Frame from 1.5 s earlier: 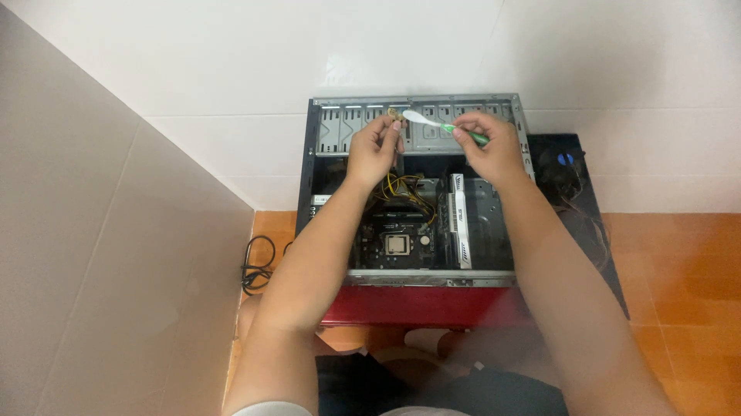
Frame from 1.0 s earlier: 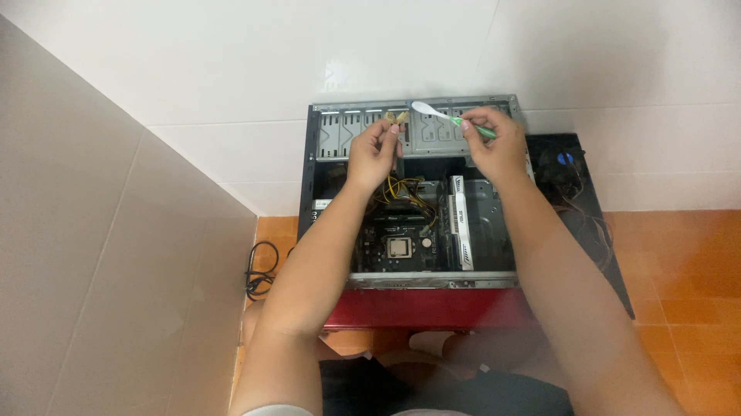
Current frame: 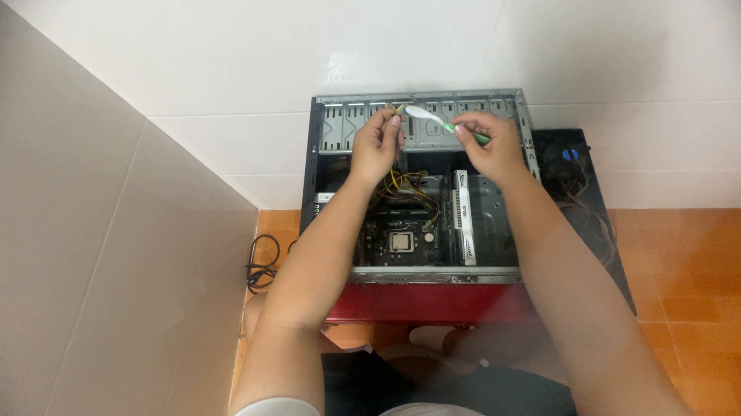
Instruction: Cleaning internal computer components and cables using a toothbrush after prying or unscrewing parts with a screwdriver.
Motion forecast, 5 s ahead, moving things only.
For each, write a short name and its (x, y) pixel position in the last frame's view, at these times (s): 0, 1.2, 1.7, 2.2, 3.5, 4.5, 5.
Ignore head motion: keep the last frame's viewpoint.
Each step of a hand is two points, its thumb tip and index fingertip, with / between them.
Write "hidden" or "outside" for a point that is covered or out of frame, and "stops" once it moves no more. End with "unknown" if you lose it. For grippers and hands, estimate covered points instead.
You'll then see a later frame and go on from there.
left hand: (393, 119)/(403, 126) (394, 119)/(399, 110) (398, 120)/(402, 111) (397, 119)/(402, 113) (395, 117)/(401, 107) (402, 122)/(410, 117) (397, 119)/(404, 114)

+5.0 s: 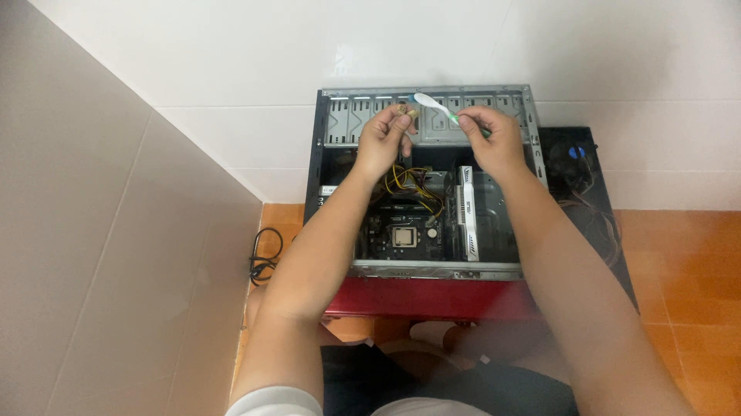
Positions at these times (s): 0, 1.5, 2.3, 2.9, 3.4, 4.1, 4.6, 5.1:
right hand: (462, 117)/(456, 115) (463, 120)/(459, 121) (463, 120)/(459, 124) (468, 118)/(469, 118) (470, 117)/(473, 117) (468, 118)/(470, 117) (466, 120)/(465, 127) (467, 118)/(468, 120)

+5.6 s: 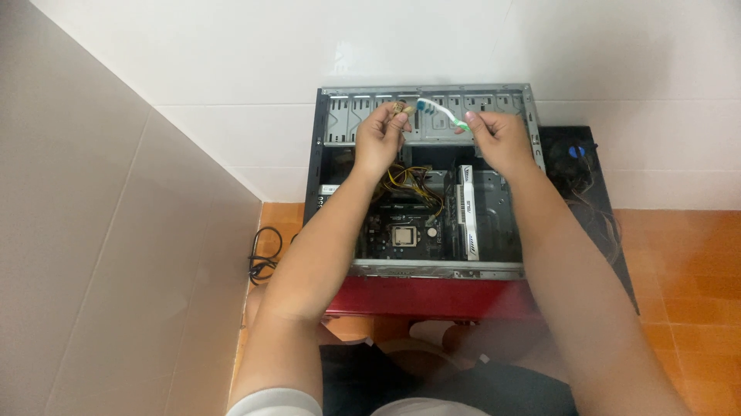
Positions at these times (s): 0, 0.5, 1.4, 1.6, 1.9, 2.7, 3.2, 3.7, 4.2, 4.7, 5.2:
green and white toothbrush: (457, 122) (456, 121) (454, 123) (453, 123) (458, 115) (449, 123) (448, 118) (451, 119) (447, 120) (454, 118) (478, 89)
yellow and black power cable with pale connector: (397, 174) (398, 174) (397, 176) (397, 175) (399, 175) (402, 172) (402, 170) (401, 170) (401, 170) (400, 172) (416, 205)
left hand: (402, 113)/(407, 109) (402, 113)/(408, 109) (403, 114)/(409, 110) (405, 114)/(410, 111) (407, 115)/(412, 112) (408, 113)/(413, 112) (405, 110)/(410, 105) (407, 111)/(410, 106) (406, 111)/(410, 106) (403, 110)/(410, 106) (433, 198)/(428, 202)
right hand: (468, 113)/(465, 136) (468, 115)/(463, 124) (463, 120)/(463, 121) (466, 118)/(460, 127) (472, 111)/(462, 119) (461, 122)/(453, 126) (460, 121)/(451, 116) (464, 117)/(452, 119) (460, 119)/(452, 118) (464, 115)/(457, 116) (486, 107)/(485, 92)

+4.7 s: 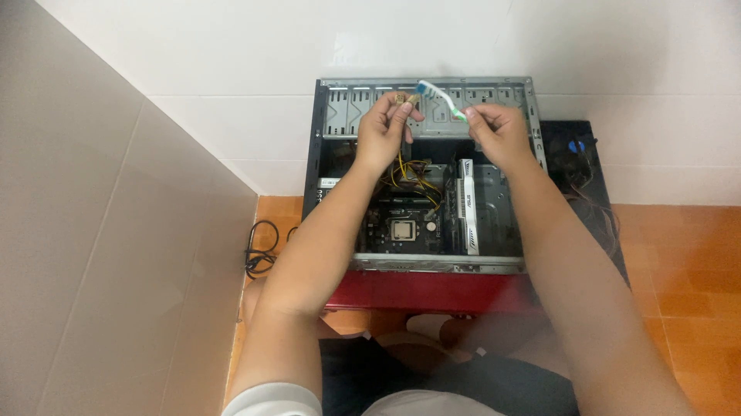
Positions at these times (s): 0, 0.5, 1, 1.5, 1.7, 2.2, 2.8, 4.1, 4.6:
green and white toothbrush: (457, 113) (483, 84) (471, 88) (472, 88) (471, 90) (471, 90) (469, 91) (460, 102) (454, 106)
yellow and black power cable with pale connector: (402, 166) (417, 200) (425, 215) (417, 197) stops
left hand: (407, 103)/(413, 100) (435, 194)/(429, 197) (415, 238)/(441, 221) (416, 169)/(431, 161) (401, 176)/(410, 165) (389, 171)/(377, 152) (390, 160)/(385, 157) (406, 110)/(421, 104) (398, 106)/(408, 96)
right hand: (468, 110)/(461, 111) (491, 103)/(490, 88) (481, 106)/(478, 90) (481, 104)/(478, 89) (481, 105)/(477, 91) (482, 107)/(476, 92) (481, 107)/(475, 93) (473, 114)/(467, 97) (467, 113)/(462, 101)

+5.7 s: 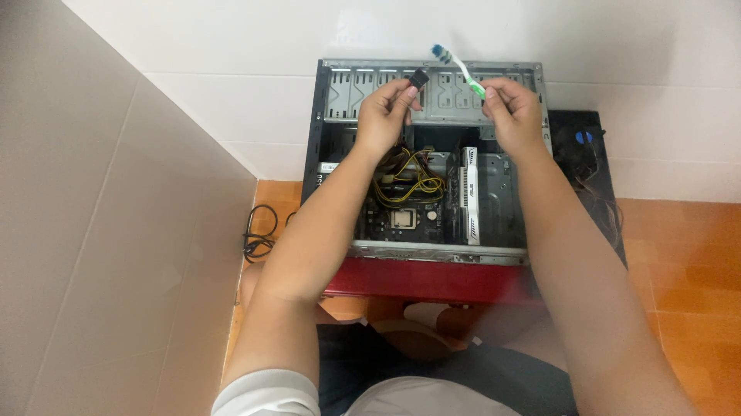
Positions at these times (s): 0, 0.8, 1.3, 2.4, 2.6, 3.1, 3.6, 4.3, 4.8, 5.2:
green and white toothbrush: (474, 84) (455, 92) (454, 97) (464, 87) (472, 93) (472, 102) (476, 104) (471, 103) (485, 107) (460, 124)
multicolored power cable with black connector: (405, 111) (407, 109) (407, 115) (403, 113) (408, 118) (411, 107) (413, 107) (411, 105) (413, 114) (420, 118)
left hand: (411, 88)/(417, 87) (389, 73)/(410, 83) (401, 84)/(403, 89) (406, 80)/(410, 83) (411, 87)/(414, 90) (404, 82)/(403, 82) (402, 80)/(401, 80) (400, 79)/(404, 77) (412, 90)/(421, 78) (417, 97)/(421, 87)
right hand: (488, 89)/(476, 86) (468, 102)/(465, 91) (465, 104)/(463, 91) (487, 84)/(498, 56) (491, 81)/(478, 85) (479, 90)/(472, 100) (485, 86)/(477, 97) (481, 89)/(472, 98) (495, 83)/(486, 101) (458, 111)/(445, 110)

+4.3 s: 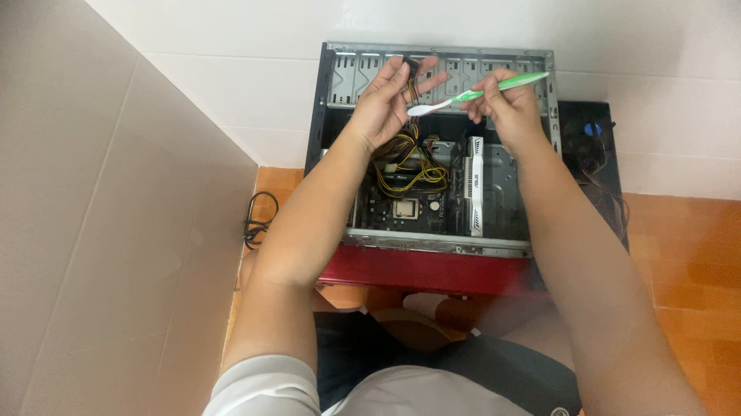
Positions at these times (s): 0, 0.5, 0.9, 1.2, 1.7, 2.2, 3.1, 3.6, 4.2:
green and white toothbrush: (476, 95) (489, 99) (464, 116) (447, 138) (456, 115) (489, 91) (477, 97) (524, 92) (531, 97)
multicolored power cable with black connector: (415, 96) (416, 106) (423, 110) (432, 108) (452, 92) (434, 77) (417, 71) (440, 97) (413, 130)
left hand: (403, 70)/(407, 67) (415, 81)/(424, 69) (420, 89)/(424, 78) (423, 88)/(423, 80) (445, 112)/(449, 102) (430, 91)/(442, 93) (410, 75)/(428, 71) (433, 103)/(447, 105) (404, 124)/(431, 129)
right hand: (486, 80)/(476, 89) (500, 74)/(490, 93) (462, 102)/(448, 102) (441, 131)/(429, 128) (455, 106)/(448, 100) (502, 74)/(499, 84) (485, 84)/(486, 92) (539, 62)/(535, 86) (553, 56)/(543, 88)

